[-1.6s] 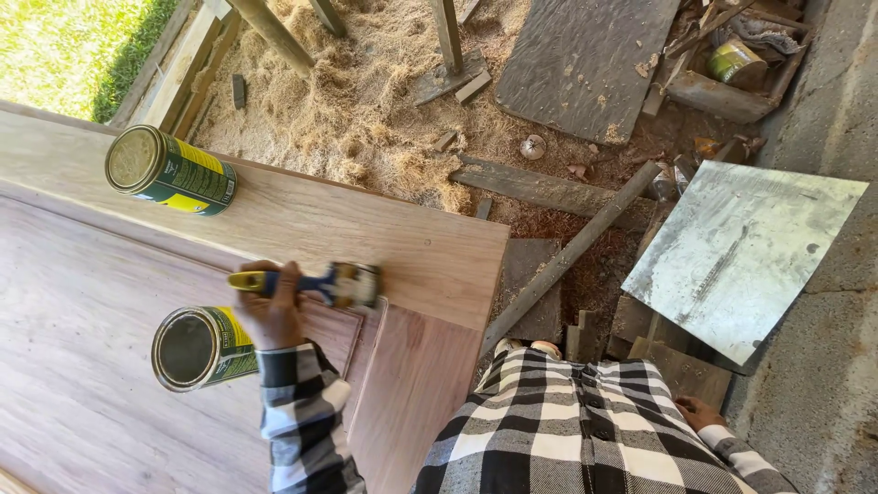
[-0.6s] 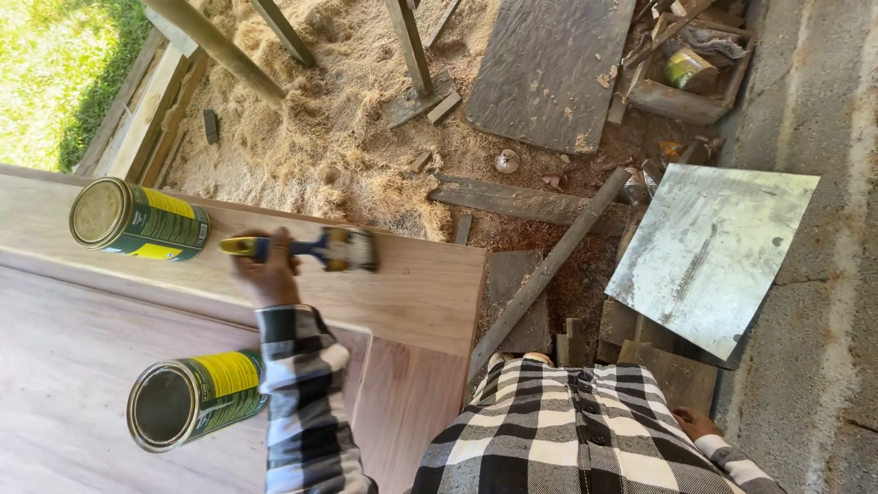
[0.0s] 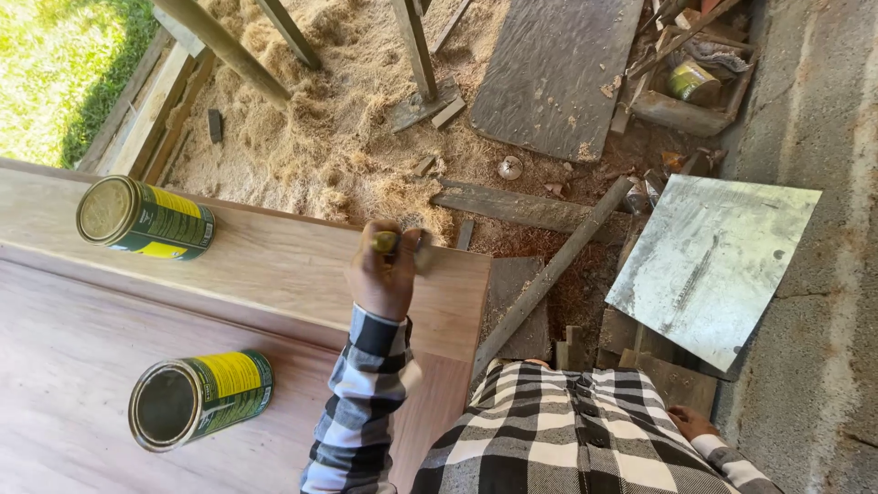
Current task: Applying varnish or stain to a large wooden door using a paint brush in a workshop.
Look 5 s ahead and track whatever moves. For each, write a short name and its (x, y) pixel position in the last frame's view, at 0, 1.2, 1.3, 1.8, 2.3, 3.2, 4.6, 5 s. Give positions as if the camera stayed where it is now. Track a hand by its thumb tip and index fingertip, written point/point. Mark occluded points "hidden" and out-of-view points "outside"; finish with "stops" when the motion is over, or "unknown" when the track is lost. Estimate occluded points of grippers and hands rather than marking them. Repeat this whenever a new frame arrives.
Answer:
blue and yellow paint brush: (391, 244) (392, 349) (358, 348) (321, 342) (327, 288) (403, 242) (288, 301) (370, 326)
left hand: (411, 229)/(398, 233) (368, 329)/(355, 327) (336, 331)/(322, 330) (305, 325)/(292, 326) (292, 270)/(279, 270) (377, 218)/(369, 221) (265, 283)/(248, 288) (346, 311)/(334, 304)
right hand: (659, 407)/(664, 402) (668, 394)/(666, 386) (665, 391)/(665, 383) (663, 395)/(664, 387) (665, 408)/(666, 400) (660, 399)/(660, 390) (649, 386)/(651, 377) (652, 386)/(654, 380)

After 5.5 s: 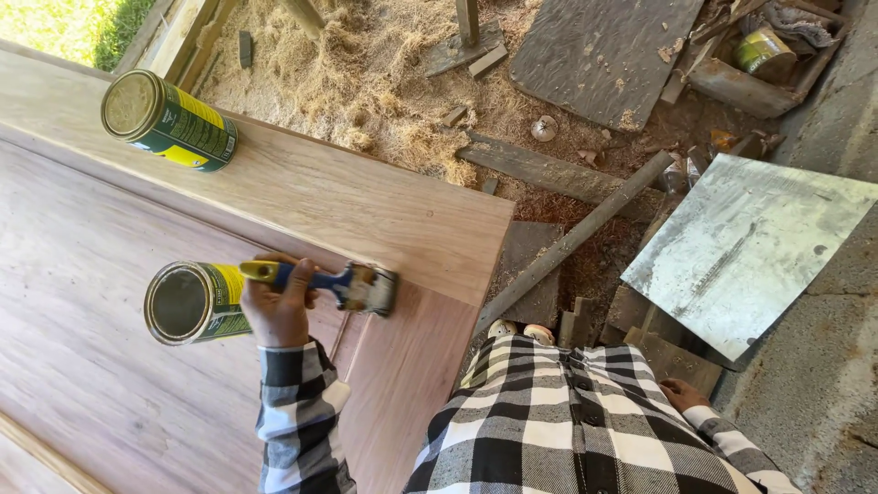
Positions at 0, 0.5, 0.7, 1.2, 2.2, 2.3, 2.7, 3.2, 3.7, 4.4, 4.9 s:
blue and yellow paint brush: (329, 283) (312, 268) (398, 250) (263, 168) (282, 177) (295, 184) (344, 233) (379, 255) (394, 252) (389, 182) (315, 173)
left hand: (312, 261)/(298, 259) (297, 246)/(284, 252) (371, 229)/(358, 225) (272, 145)/(265, 157) (260, 151)/(244, 158) (266, 157)/(251, 165) (315, 208)/(303, 207) (354, 231)/(341, 225) (369, 228)/(357, 225) (355, 158)/(346, 160) (286, 146)/(270, 147)
right hand: (653, 380)/(655, 375) (654, 381)/(658, 374) (654, 386)/(658, 378) (651, 391)/(652, 382) (645, 389)/(648, 383) (646, 386)/(648, 378) (652, 377)/(651, 370) (658, 375)/(660, 366) (657, 373)/(658, 364) (657, 379)/(659, 371) (652, 398)/(656, 384)

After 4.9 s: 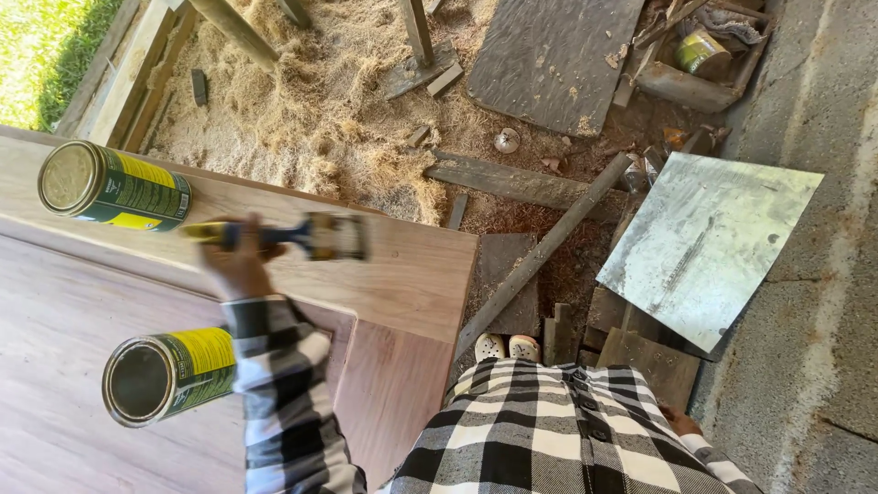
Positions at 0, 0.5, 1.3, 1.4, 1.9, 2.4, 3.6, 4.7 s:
blue and yellow paint brush: (287, 236) (290, 254) (358, 299) (321, 294) (292, 282) (349, 224) (335, 226) (306, 284)
left hand: (253, 214)/(236, 216) (260, 234)/(246, 234) (333, 276)/(320, 267) (302, 273)/(287, 272) (281, 262)/(266, 266) (315, 203)/(302, 202) (322, 206)/(311, 208) (280, 267)/(263, 273)
right hand: (649, 411)/(651, 395) (648, 401)/(645, 385) (657, 401)/(655, 383) (656, 395)/(656, 382) (656, 389)/(653, 375) (657, 391)/(657, 376) (634, 395)/(633, 379) (629, 380)/(634, 377)

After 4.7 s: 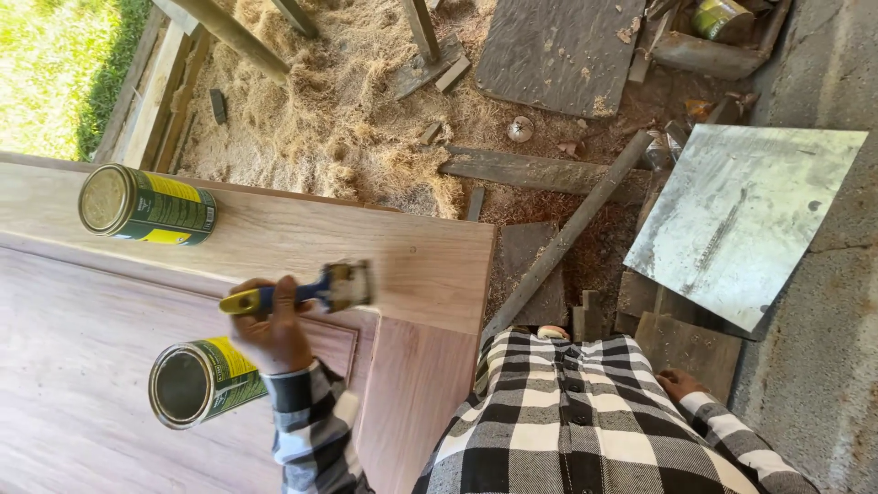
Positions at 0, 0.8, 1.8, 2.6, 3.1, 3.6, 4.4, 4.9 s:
blue and yellow paint brush: (310, 291) (255, 196) (330, 209) (394, 265) (355, 293) (367, 279) (442, 284) (462, 240)
left hand: (283, 276)/(267, 282) (267, 183)/(256, 185) (295, 186)/(284, 191) (368, 241)/(357, 234) (326, 275)/(311, 271) (337, 263)/(322, 257) (456, 263)/(449, 251) (481, 222)/(470, 209)
right hand: (649, 372)/(655, 368) (662, 381)/(663, 376) (656, 377)/(656, 365) (658, 371)/(655, 358) (659, 376)/(657, 362) (657, 378)/(655, 364) (646, 388)/(649, 382) (645, 405)/(650, 402)

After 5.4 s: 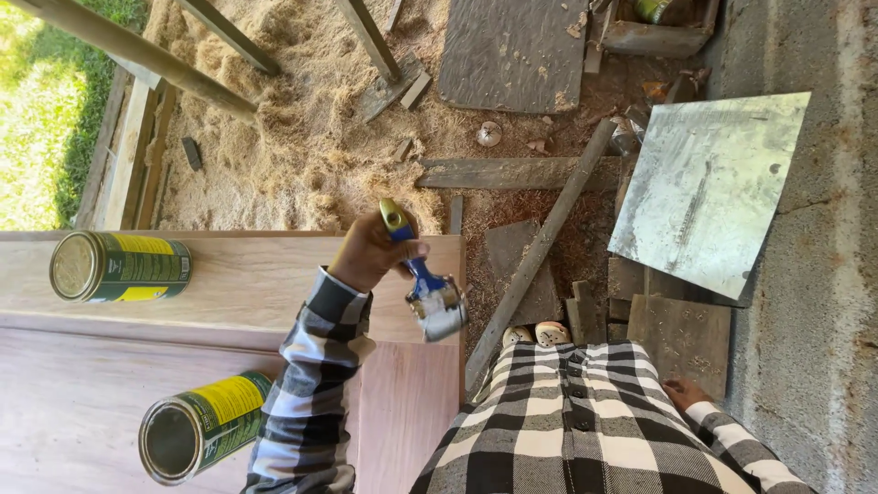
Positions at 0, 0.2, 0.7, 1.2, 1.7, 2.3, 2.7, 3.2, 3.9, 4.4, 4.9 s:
blue and yellow paint brush: (418, 270) (355, 253) (373, 240) (224, 273) (394, 273) (278, 304) (288, 293) (377, 213) (288, 256) (285, 291) (308, 326)
left hand: (422, 248)/(418, 232) (334, 224)/(327, 217) (340, 222)/(331, 223) (201, 253)/(179, 265) (401, 263)/(389, 264) (252, 290)/(240, 300) (251, 280)/(240, 287) (371, 215)/(370, 208) (263, 237)/(252, 245) (266, 272)/(257, 280) (271, 313)/(259, 316)
right hand: (654, 382)/(660, 378) (657, 380)/(663, 374) (655, 364)/(659, 359) (658, 365)/(663, 361) (655, 352)/(656, 346) (660, 352)/(660, 347) (660, 350)/(660, 341) (661, 353)/(660, 343) (659, 352)/(658, 344) (658, 351)/(657, 342) (655, 342)/(653, 334)

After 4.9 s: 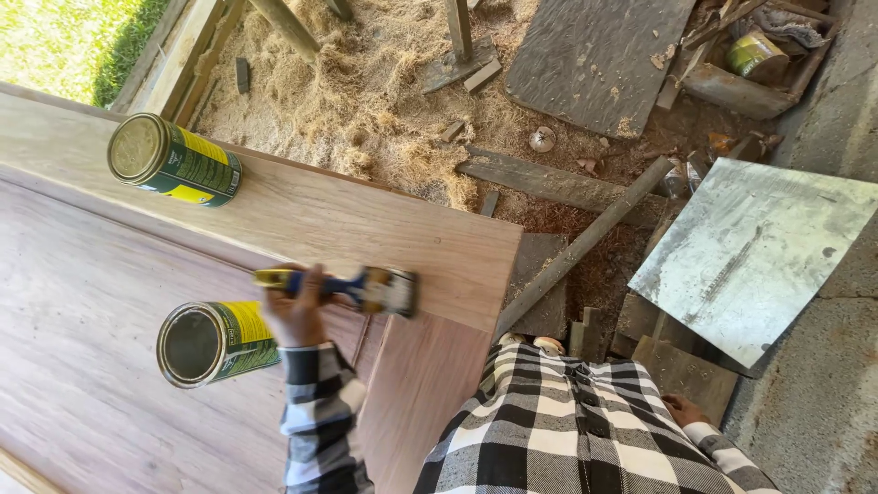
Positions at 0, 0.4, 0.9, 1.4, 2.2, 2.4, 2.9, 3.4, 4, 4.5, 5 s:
blue and yellow paint brush: (344, 287) (430, 258) (269, 201) (394, 205) (489, 220) (461, 231) (387, 262) (323, 266) (290, 222) (442, 207) (355, 193)
left hand: (313, 265)/(300, 264) (401, 238)/(390, 232) (255, 180)/(238, 187) (360, 182)/(347, 184) (498, 217)/(490, 215) (452, 208)/(444, 202) (357, 235)/(349, 231) (298, 247)/(284, 252) (269, 198)/(256, 203) (475, 198)/(471, 194) (324, 162)/(310, 163)
right hand: (655, 395)/(654, 387) (656, 394)/(655, 384) (659, 415)/(659, 404) (657, 404)/(659, 394) (648, 410)/(647, 396) (652, 414)/(650, 404) (652, 405)/(653, 398) (654, 404)/(655, 392) (663, 409)/(668, 397) (658, 396)/(658, 387) (655, 408)/(656, 396)

